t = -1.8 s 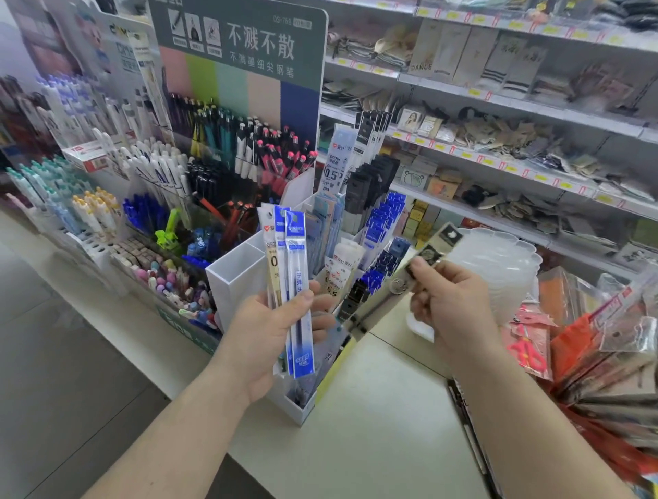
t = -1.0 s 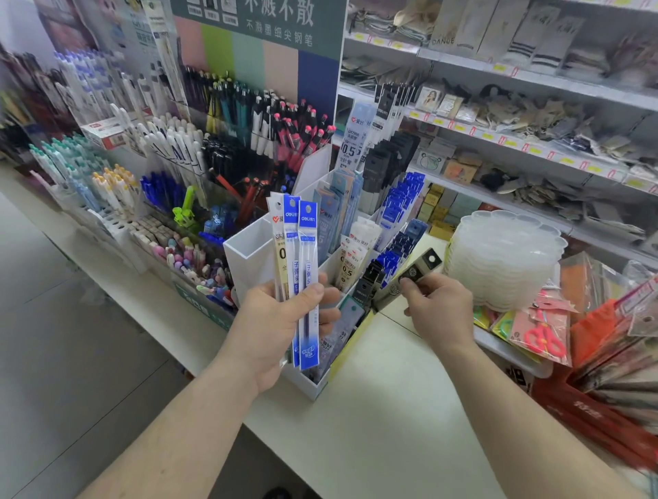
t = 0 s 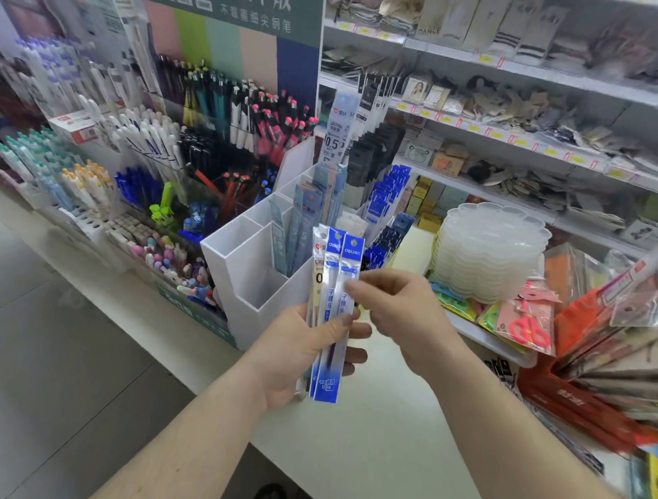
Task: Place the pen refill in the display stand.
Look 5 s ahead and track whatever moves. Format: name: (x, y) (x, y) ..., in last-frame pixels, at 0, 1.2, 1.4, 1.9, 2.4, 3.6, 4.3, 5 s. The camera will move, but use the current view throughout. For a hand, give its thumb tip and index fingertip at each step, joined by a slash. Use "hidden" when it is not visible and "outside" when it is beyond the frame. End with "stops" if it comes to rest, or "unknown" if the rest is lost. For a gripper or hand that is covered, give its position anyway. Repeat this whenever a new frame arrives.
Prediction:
blue refill packs: (335, 314) (377, 289) (431, 237) (390, 217) (379, 216) hidden hidden hidden
cream 0.5 refill packs: (316, 298) (332, 278) (308, 263) (326, 264) (322, 269) (354, 305) (350, 312) (389, 244)
left hand: (351, 312)/(357, 312) (345, 288)/(359, 293) (322, 265)/(334, 267) (341, 269)/(352, 270) (338, 274)/(348, 273) (347, 293)/(367, 311) (365, 295)/(373, 330) (322, 298)/(323, 287)
right hand: (344, 284)/(344, 287) (383, 275)/(381, 282) (434, 233)/(431, 240) (389, 208)/(387, 222) (372, 217)/(374, 232) (369, 287)/(377, 301) (357, 287)/(358, 303) (390, 241)/(392, 254)

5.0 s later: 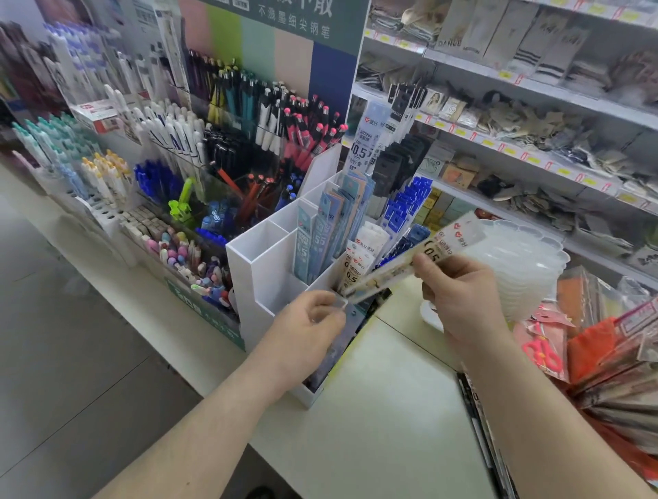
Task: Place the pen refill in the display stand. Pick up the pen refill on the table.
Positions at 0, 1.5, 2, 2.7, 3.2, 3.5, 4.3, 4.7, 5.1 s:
large bundle of black refill packs: (485, 437) (485, 437) (530, 439) (478, 413) (503, 443) (488, 437) (437, 398) (418, 383) (459, 352)
left hand: (344, 310)/(344, 299) (446, 395)/(449, 390) (452, 420)/(458, 416) (419, 425)/(425, 423) (408, 443)/(410, 436) (455, 426)/(445, 435) (435, 431)/(424, 372) (423, 394)/(408, 381) (418, 342)/(424, 316)
right hand: (414, 256)/(416, 270) (474, 395)/(471, 389) (478, 431)/(553, 439) (474, 446)/(482, 426) (480, 460)/(476, 438) (451, 447)/(446, 420) (393, 425)/(394, 398) (376, 427)/(391, 386) (431, 409)/(415, 366)

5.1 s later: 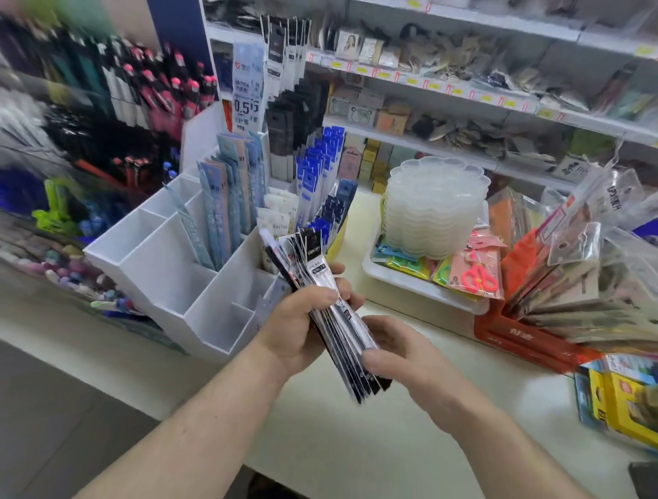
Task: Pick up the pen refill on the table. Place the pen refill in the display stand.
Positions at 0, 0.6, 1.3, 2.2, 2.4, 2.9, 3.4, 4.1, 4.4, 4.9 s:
large bundle of black refill packs: (329, 314) (326, 254) (284, 276) (255, 286) (238, 283) (254, 291) (261, 289) (253, 277) (242, 274) (172, 201)
small bunch of black Deli refill packs: hidden hidden hidden (315, 283) (334, 272) (327, 283) (337, 278) (314, 268) (308, 272) (300, 218)
left hand: (338, 303)/(346, 273) (365, 288)/(352, 261) (324, 296)/(336, 257) (296, 295)/(311, 262) (292, 298)/(298, 264) (302, 293)/(306, 261) (309, 293)/(317, 267) (309, 293)/(314, 253) (302, 290)/(315, 255) (272, 241)/(275, 203)
right hand: (358, 368)/(350, 325) (325, 325)/(335, 296) (291, 263)/(309, 255) (295, 252)/(296, 256) (318, 246)/(314, 248) (310, 254)/(301, 241) (322, 248)/(312, 238) (312, 221)/(287, 237) (300, 232)/(298, 256) (307, 185)/(318, 190)

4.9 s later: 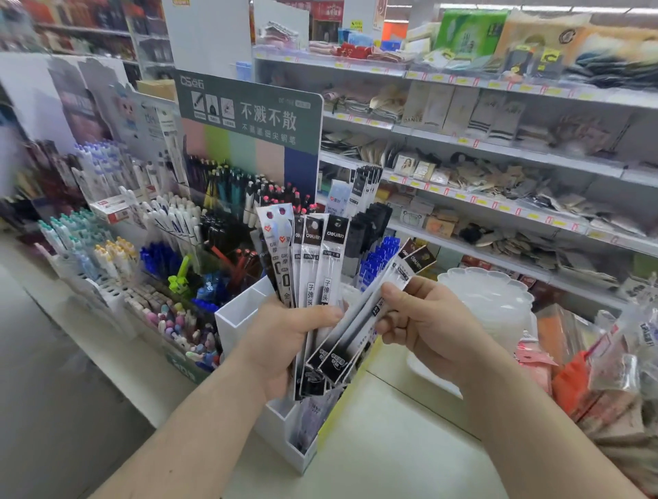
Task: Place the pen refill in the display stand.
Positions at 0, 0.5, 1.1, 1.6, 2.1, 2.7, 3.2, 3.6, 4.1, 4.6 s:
large bundle of black refill packs: (308, 298) (265, 250) (260, 231) (255, 230) (259, 231) (259, 231) (264, 235) (269, 232) (339, 276) (367, 331)
small bunch of black Deli refill packs: (370, 314) (410, 210) (403, 174) (402, 170) (377, 181) (372, 179) (360, 190) (360, 187) hidden hidden
left hand: (351, 328)/(352, 300) (292, 257)/(296, 241) (287, 239)/(293, 221) (281, 239)/(289, 224) (287, 239)/(292, 223) (288, 239)/(293, 221) (290, 242)/(297, 227) (293, 241)/(301, 222) (373, 290)/(382, 270) (399, 346)/(420, 317)
right hand: (377, 291)/(384, 295) (412, 200)/(414, 203) (407, 172)/(408, 175) (411, 167)/(408, 169) (376, 178)/(384, 180) (365, 187)/(371, 188) (341, 213)/(355, 216) (345, 208)/(353, 211) (382, 226)/(385, 242) (404, 306)/(402, 318)

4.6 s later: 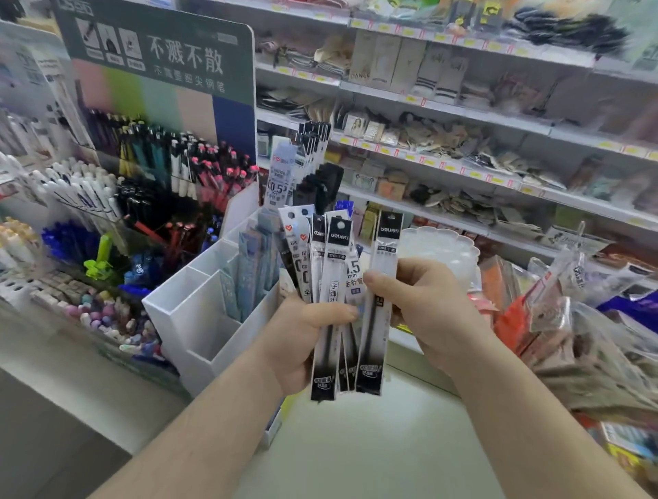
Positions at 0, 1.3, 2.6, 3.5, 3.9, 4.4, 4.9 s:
large bundle of black refill packs: (324, 303) (308, 321) (308, 342) (327, 333) (323, 328) stops
small bunch of black Deli refill packs: (378, 303) (387, 330) (354, 319) (406, 313) (381, 324) (369, 328) (365, 325)
white 0.5 refill pack: (354, 283) hidden hidden (348, 327) (345, 319) stops
left hand: (358, 316)/(378, 283) (338, 342)/(339, 305) (344, 372)/(352, 336) (364, 364)/(361, 331) (362, 348)/(347, 315) (352, 349)/(343, 310) (354, 346)/(352, 305)
right hand: (361, 273)/(360, 285) (381, 279)/(364, 289) (338, 290)/(336, 291) (388, 278)/(387, 280) (374, 288)/(365, 294) (369, 289)/(364, 293) (365, 285)/(363, 293)

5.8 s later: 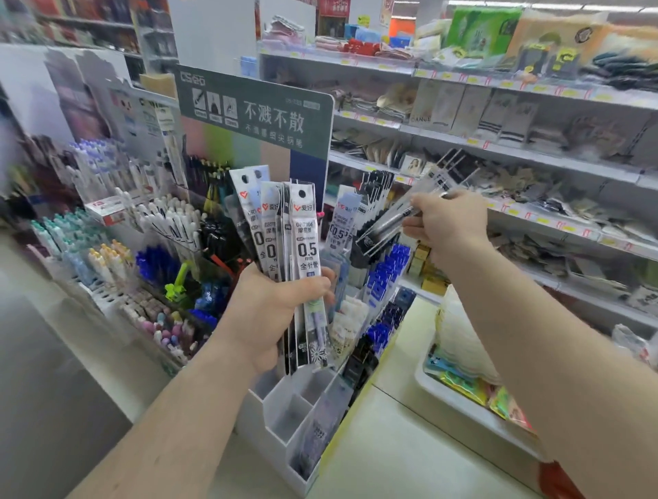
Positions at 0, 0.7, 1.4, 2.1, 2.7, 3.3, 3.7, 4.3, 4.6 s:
large bundle of black refill packs: (290, 276) (285, 278) (285, 283) (352, 343) (371, 376) (320, 367) (242, 344) (252, 317) (268, 317)
small bunch of black Deli refill packs: (413, 206) (383, 193) (370, 203) hidden hidden hidden hidden hidden hidden
white 0.5 refill pack: (309, 273) (303, 274) (305, 280) (373, 343) (451, 387) (407, 376) (429, 266) (338, 219) (341, 217)
left hand: (333, 284)/(335, 263) (317, 282)/(316, 261) (322, 291)/(320, 264) (390, 360)/(396, 333) (399, 396)/(404, 363) (348, 389)/(342, 351) (272, 355)/(266, 324) (282, 329)/(279, 296) (295, 330)/(289, 298)
right hand: (412, 198)/(422, 202) (378, 195)/(383, 197) (359, 228)/(360, 229) (372, 291)/(379, 298) (433, 334)/(424, 341) (417, 338)/(428, 353) (431, 256)/(429, 275) (332, 212)/(337, 228) (331, 222)/(339, 238)

